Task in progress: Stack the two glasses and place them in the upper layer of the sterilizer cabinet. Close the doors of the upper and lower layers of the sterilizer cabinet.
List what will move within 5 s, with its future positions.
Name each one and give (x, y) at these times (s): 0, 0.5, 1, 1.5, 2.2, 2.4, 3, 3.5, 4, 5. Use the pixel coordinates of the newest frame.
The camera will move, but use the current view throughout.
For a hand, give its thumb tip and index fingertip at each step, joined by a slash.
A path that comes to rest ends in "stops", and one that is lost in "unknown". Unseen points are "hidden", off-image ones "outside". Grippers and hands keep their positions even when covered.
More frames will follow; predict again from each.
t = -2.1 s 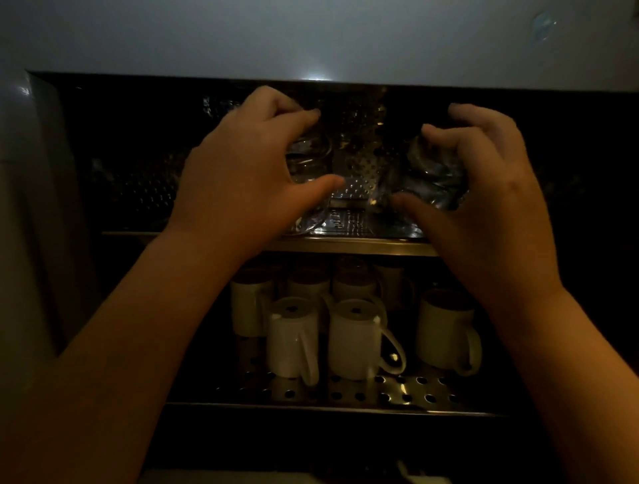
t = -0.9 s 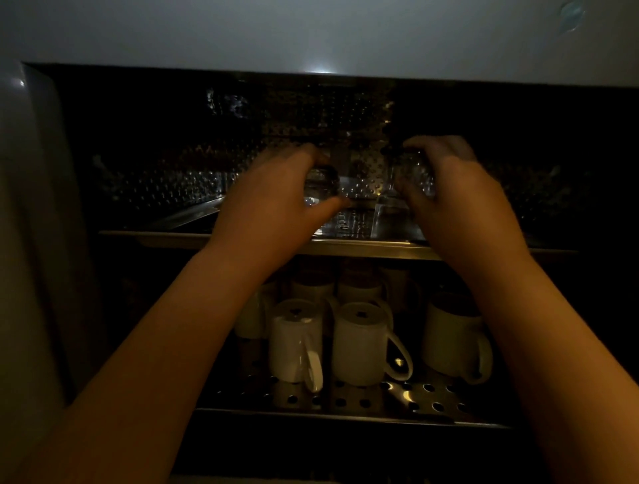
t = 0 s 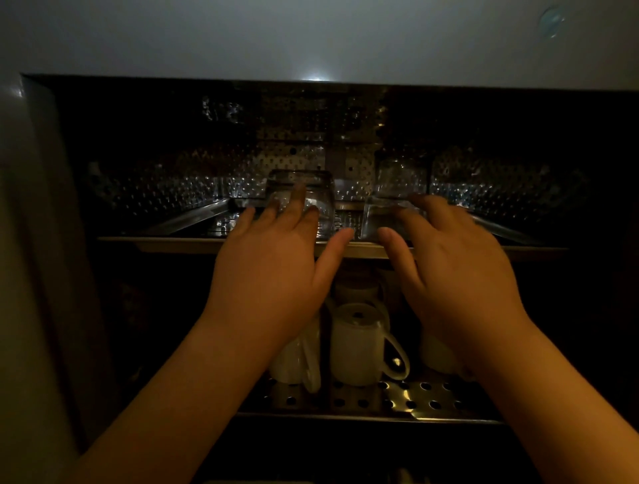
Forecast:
left hand: (357, 224)/(324, 196) (362, 226)/(327, 221) (339, 264)/(323, 231) (415, 344)/(386, 269) unknown
right hand: (381, 226)/(394, 206) (377, 218)/(387, 233) (401, 260)/(414, 234) (550, 380)/(590, 296) unknown

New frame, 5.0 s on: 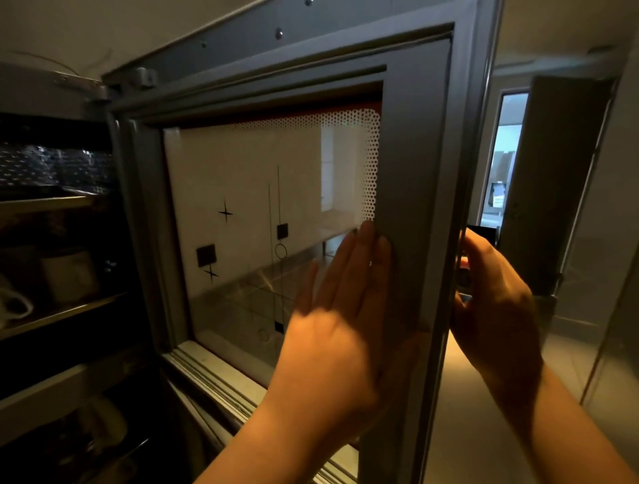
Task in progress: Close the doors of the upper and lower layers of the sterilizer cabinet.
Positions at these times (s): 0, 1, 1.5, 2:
glass cabinet door with red control panel: (280, 254) (290, 243) (292, 246) (291, 250)
left hand: (419, 331)/(379, 237) (449, 340)/(464, 263) (451, 354)/(460, 314) (486, 401)/(472, 371)
right hand: (424, 269)/(443, 226) (479, 264)/(476, 224) (497, 235)/(481, 229) (500, 228)/(484, 226)

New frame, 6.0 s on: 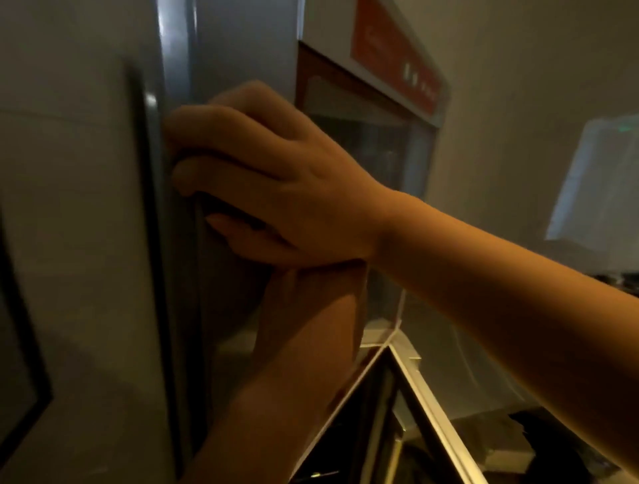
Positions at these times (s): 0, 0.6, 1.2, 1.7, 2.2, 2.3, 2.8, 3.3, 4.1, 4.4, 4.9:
glass cabinet door with recessed silver handle: (419, 429) (419, 429) (419, 429) (419, 429) (419, 429) (419, 429) (419, 429) outside outside outside (299, 441)

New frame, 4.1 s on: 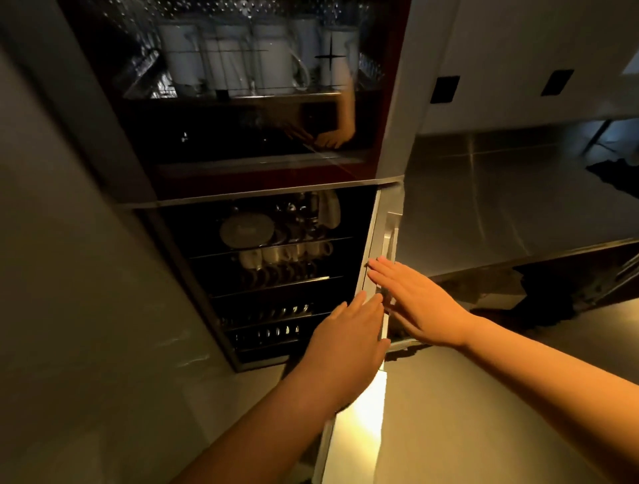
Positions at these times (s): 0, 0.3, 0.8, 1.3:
glass cabinet door with recessed silver handle: (359, 364) (313, 344) (292, 295) (284, 279)
left hand: (392, 328)/(387, 285) (330, 306)/(321, 261) (257, 259)/(258, 220) (256, 256)/(248, 215)
right hand: (380, 301)/(368, 265) (330, 288)/(323, 252) (276, 247)/(282, 217) (280, 256)/(271, 213)

